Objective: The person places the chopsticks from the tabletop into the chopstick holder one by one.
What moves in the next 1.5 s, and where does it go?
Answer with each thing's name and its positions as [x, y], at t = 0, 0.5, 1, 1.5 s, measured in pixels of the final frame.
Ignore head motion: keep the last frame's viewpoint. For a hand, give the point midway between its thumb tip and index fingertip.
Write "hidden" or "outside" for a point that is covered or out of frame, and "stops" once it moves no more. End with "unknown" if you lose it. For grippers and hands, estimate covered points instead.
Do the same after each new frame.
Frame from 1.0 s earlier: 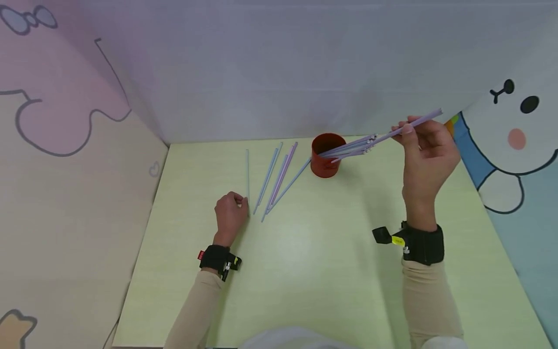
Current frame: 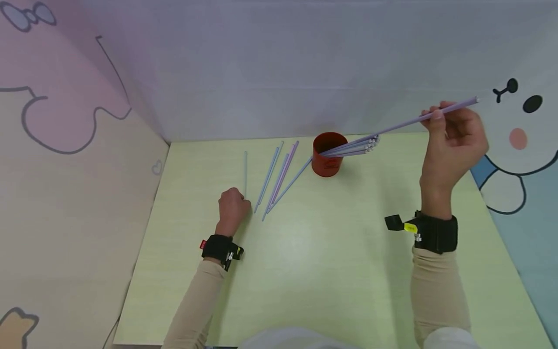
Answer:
purple chopstick: [412, 121] [386, 132] [364, 141] [348, 141]
right hand: [438, 107] [407, 120] [387, 129] [386, 139]

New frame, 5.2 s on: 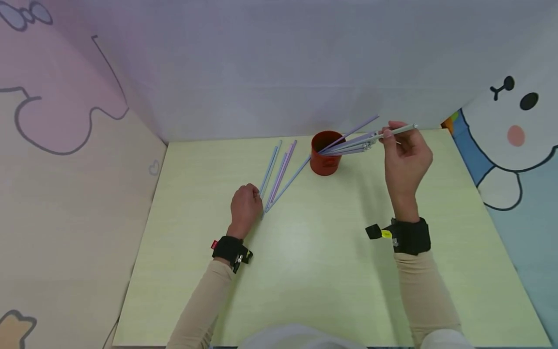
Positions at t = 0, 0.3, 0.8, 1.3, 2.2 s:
pale green chopstick: [371, 140] [350, 144] hidden hidden hidden
blue chopstick: [265, 178] [265, 178] [257, 185] [256, 210] [307, 196]
left hand: [257, 196] [254, 198] [250, 209] [257, 213] [283, 214]
right hand: [386, 128] [380, 131] [378, 153] [354, 174] [316, 186]

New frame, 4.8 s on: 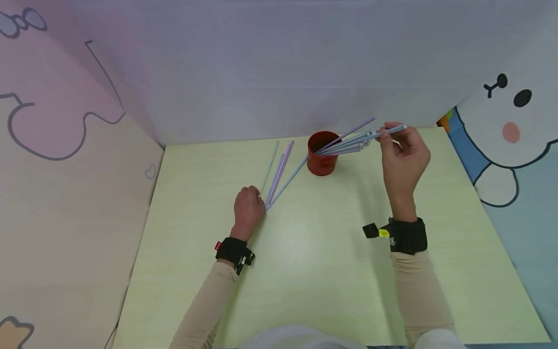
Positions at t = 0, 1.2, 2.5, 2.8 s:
pale green chopstick: [268, 173] [270, 186] [314, 189] [330, 180]

